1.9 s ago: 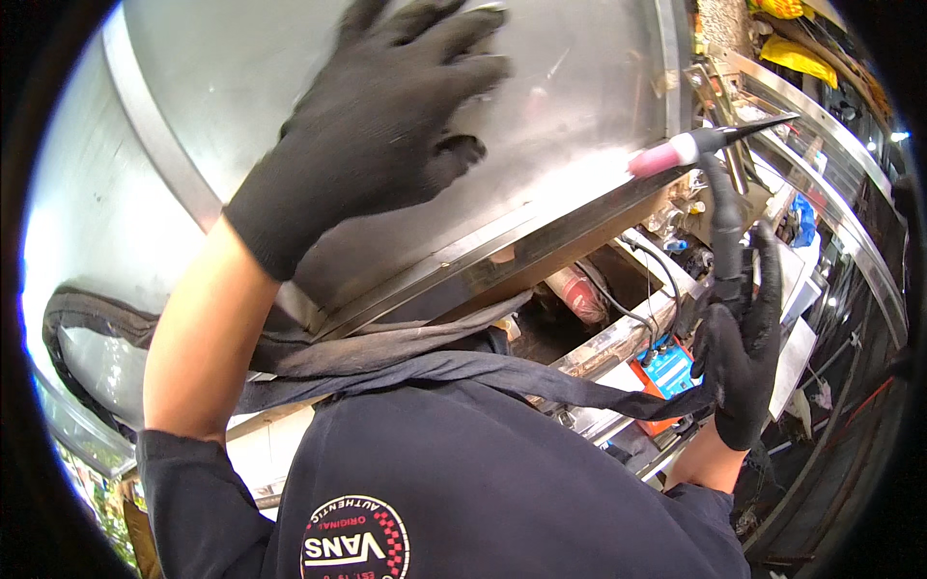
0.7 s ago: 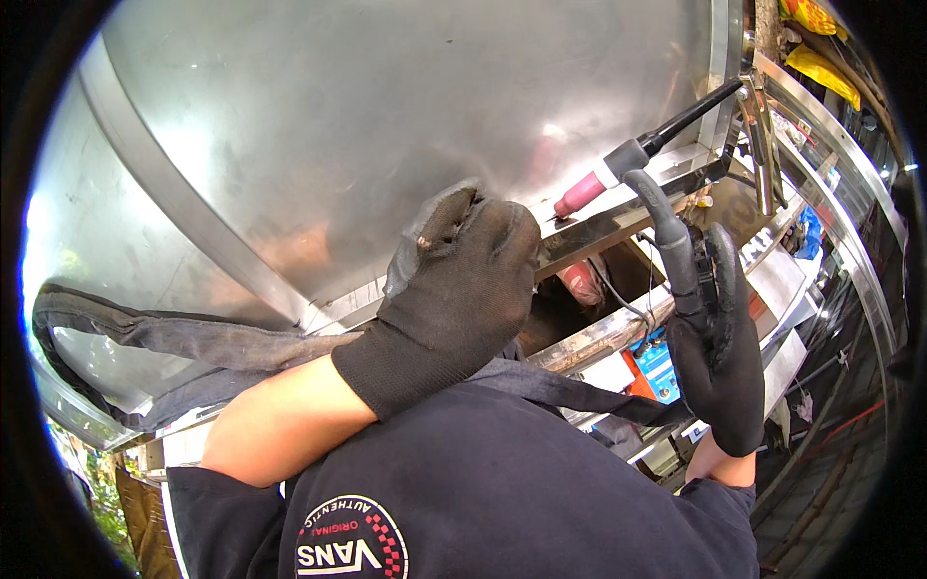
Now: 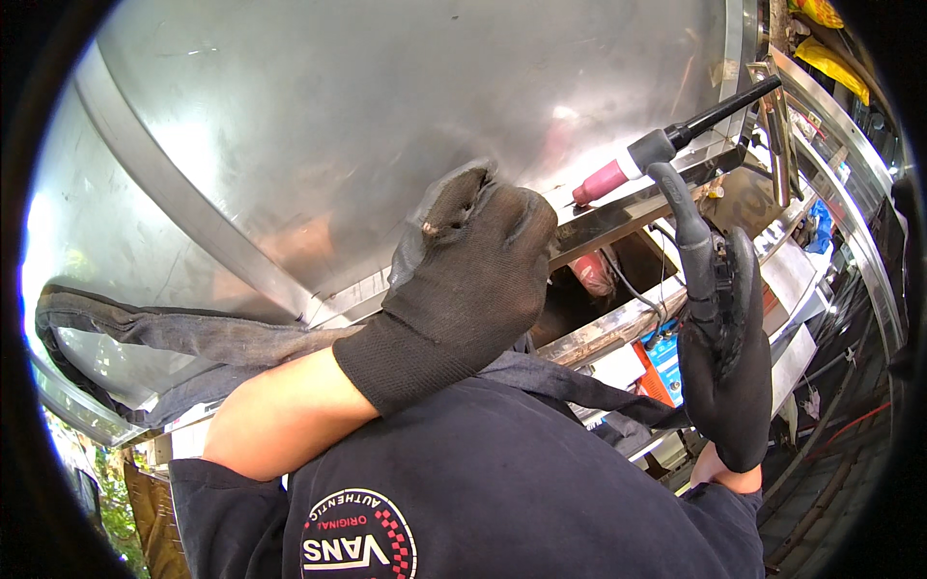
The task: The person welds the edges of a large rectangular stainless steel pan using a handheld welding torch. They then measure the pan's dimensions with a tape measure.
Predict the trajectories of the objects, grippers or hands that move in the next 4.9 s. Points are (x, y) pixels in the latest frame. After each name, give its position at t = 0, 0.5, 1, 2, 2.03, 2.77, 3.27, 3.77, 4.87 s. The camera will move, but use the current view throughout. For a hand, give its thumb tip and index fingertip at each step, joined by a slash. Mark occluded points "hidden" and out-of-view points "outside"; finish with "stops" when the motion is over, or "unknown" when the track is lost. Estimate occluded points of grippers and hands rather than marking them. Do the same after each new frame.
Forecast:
TIG welding torch with pink nozzle: (684, 210) (695, 220) (683, 209) (566, 242) (564, 243) (533, 253) (516, 260) (517, 265) (701, 287)
left hand: (513, 274)/(535, 232) (527, 274)/(537, 243) (509, 270)/(531, 225) (367, 308)/(370, 280) (368, 311)/(369, 282) (364, 356)/(334, 326) (372, 329)/(374, 297) (293, 321)/(332, 298) (345, 209)/(311, 195)
right hand: (693, 328)/(732, 239) (693, 331)/(738, 233) (696, 328)/(741, 238) (583, 375)/(632, 286) (582, 376)/(629, 287) (561, 383)/(603, 296) (563, 391)/(590, 292) (558, 393)/(589, 297) (623, 390)/(693, 337)

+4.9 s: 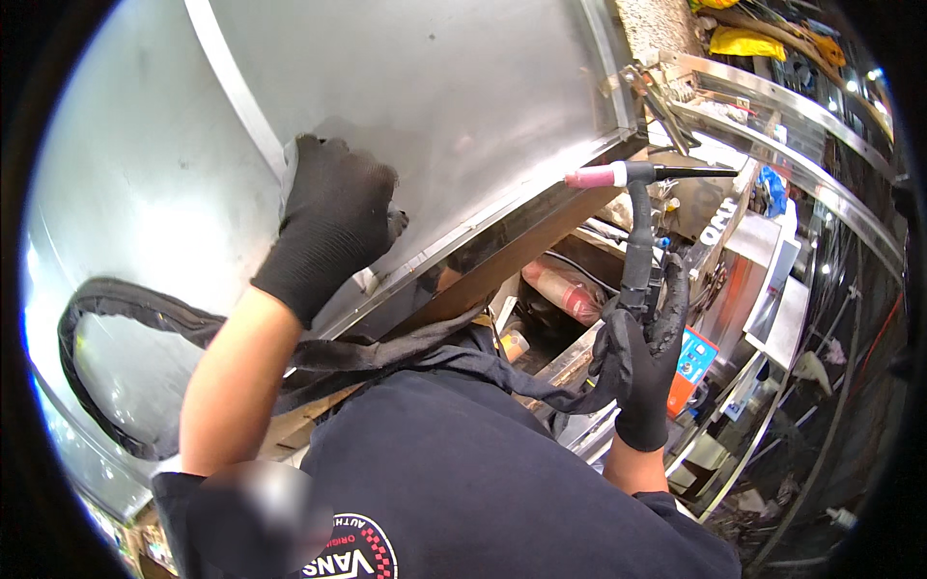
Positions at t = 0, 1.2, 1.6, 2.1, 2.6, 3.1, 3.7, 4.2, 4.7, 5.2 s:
TIG welding torch with pink nozzle: (640, 217) (630, 214) (625, 210) (625, 207) (563, 190) (600, 304) (540, 289) (598, 293) (560, 262) (408, 249)
dark fabric-sleeved torch cable: (203, 329) (203, 329) (203, 329) (203, 329) (203, 329) (190, 326) (165, 310) (204, 117) (302, 92) (302, 92)
left hand: (385, 220)/(361, 210) (404, 218)/(388, 86) (404, 209)/(395, 82) (408, 200)/(396, 79) (313, 256)/(304, 245) (290, 350)/(255, 309) (213, 378)/(193, 333) (207, 121)/(199, 77) (194, 375)/(167, 366) (214, 427)/(203, 419)
right hand: (617, 310)/(658, 263) (598, 305)/(639, 262) (596, 306)/(642, 259) (592, 305)/(634, 254) (546, 301)/(600, 220) (512, 408)/(608, 340) (495, 395)/(570, 327) (548, 372)/(605, 326) (513, 360)/(574, 294) (411, 371)/(448, 292)

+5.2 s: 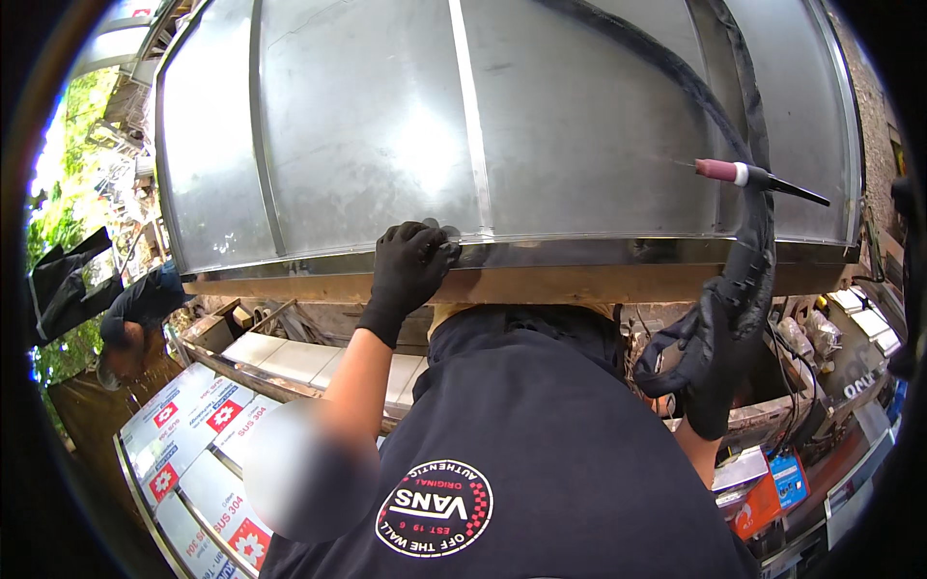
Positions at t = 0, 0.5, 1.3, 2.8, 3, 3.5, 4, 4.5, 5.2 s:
TIG welding torch with pink nozzle: (753, 214) (678, 263) (780, 272) (739, 262) (738, 261) (681, 256) (621, 252) stops
left hand: (444, 250)/(440, 236) (429, 280)/(433, 238) (423, 264)/(417, 242) (412, 266)/(410, 245) (410, 267)/(410, 246) (432, 274)/(424, 244) stops
right hand: (704, 300)/(750, 263) (631, 342)/(717, 316) (738, 358)/(796, 313) (735, 345)/(769, 281) (736, 342)/(768, 279) (664, 351)/(720, 282) (614, 335)/(656, 270) (620, 340)/(662, 279) (620, 340)/(660, 272)

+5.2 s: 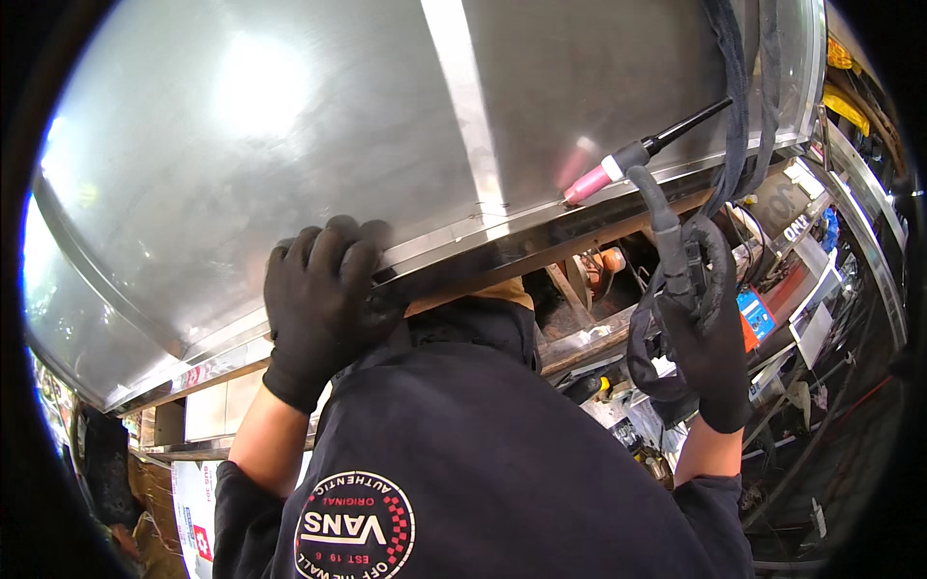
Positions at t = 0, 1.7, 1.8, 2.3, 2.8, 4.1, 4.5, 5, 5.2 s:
TIG welding torch with pink nozzle: (653, 197) (513, 246) (512, 239) (590, 214) (540, 232) (477, 233) (480, 230) (579, 198) (529, 220)
left hand: (392, 281)/(370, 253) (264, 348)/(208, 321) (265, 347)/(208, 321) (265, 235)/(236, 215) (362, 190)/(359, 161) (369, 197)/(366, 160) (363, 185)/(369, 144) (353, 203)/(337, 191) (237, 233)/(221, 236)
right hand: (671, 298)/(707, 223) (540, 380)/(575, 300) (538, 378)/(575, 299) (556, 351)/(629, 266) (528, 355)/(594, 277) (494, 348)/(528, 278) (496, 341)/(542, 263) (538, 325)/(604, 248) (521, 357)/(587, 273)

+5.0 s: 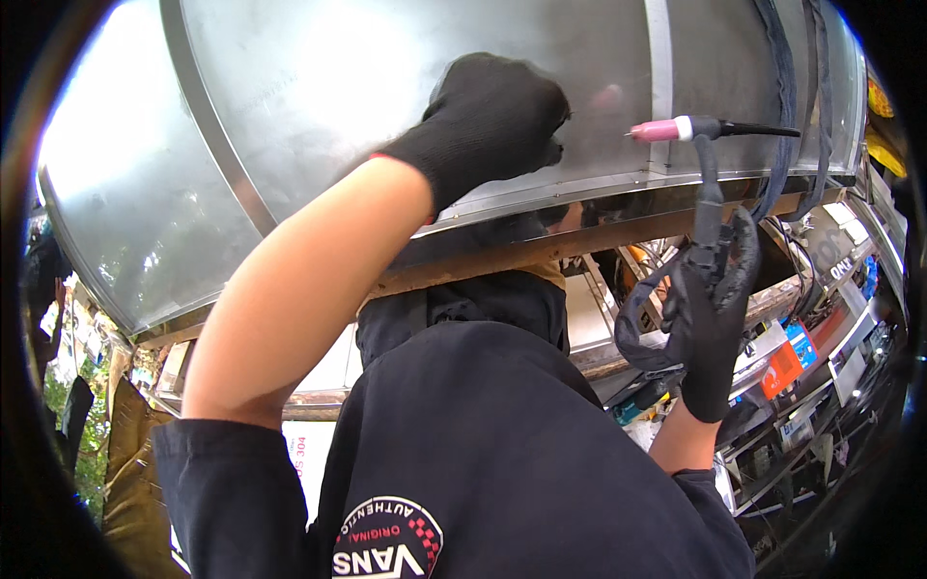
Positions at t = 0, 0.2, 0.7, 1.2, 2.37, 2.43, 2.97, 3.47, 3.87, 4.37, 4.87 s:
TIG welding torch with pink nozzle: (710, 174) (680, 181) (496, 204) (482, 221) (450, 234) (453, 233) (464, 219) (552, 209) (492, 222) (501, 219) (489, 223)
left hand: (543, 142)/(528, 130) (428, 135)/(404, 135) (362, 177)/(340, 154) (382, 192)/(370, 172) (386, 194)/(384, 174) (385, 194)/(386, 177) (398, 184)/(383, 161) unknown
right hand: (675, 272)/(721, 217) (665, 294)/(714, 230) (496, 314)/(552, 241) (479, 324)/(533, 251) (463, 332)/(485, 275) (464, 333)/(487, 274) (470, 320)/(507, 251) (539, 333)/(610, 258) (503, 333)/(548, 248) (516, 330)/(557, 238) (504, 333)/(549, 239)

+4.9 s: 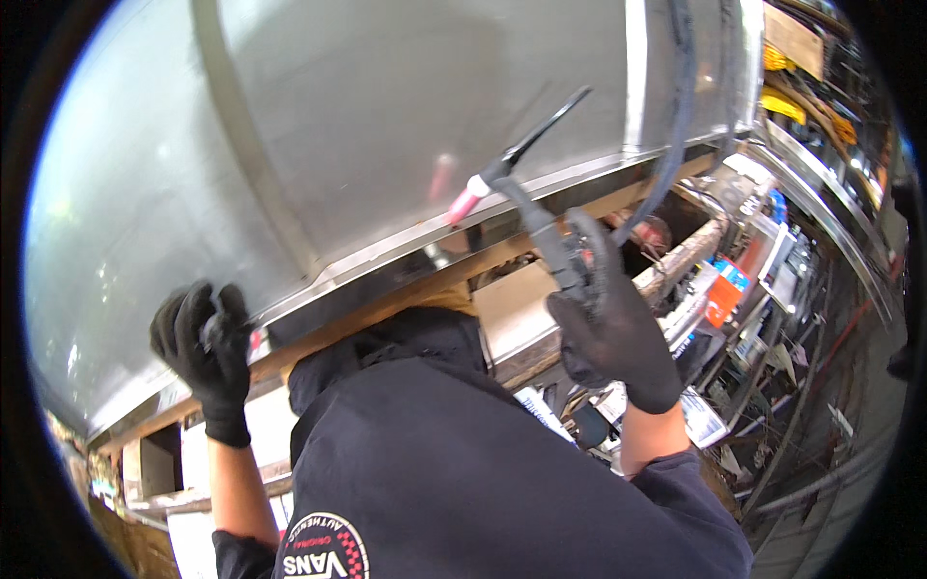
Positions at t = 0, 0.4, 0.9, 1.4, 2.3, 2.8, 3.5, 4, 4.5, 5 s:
TIG welding torch with pink nozzle: (527, 207) (522, 210) (534, 202) (538, 204) (434, 245) (427, 247) (429, 244) (434, 247) (311, 298) (290, 312)
left hand: (285, 356)/(268, 350) (284, 369)/(268, 359) (290, 341)/(271, 338) (289, 341)/(270, 338) (248, 370)/(233, 365) (253, 376)/(236, 371) (252, 372)/(235, 366) (250, 366)/(233, 363) (180, 361)/(164, 355) (184, 340)/(168, 331)
right hand: (561, 300)/(584, 212) (551, 305)/(577, 218) (567, 296)/(587, 216) (569, 295)/(591, 212) (462, 353)/(496, 263) (463, 350)/(488, 255) (466, 345)/(487, 252) (472, 347)/(488, 252) (351, 406)/(365, 314) (329, 408)/(335, 326)

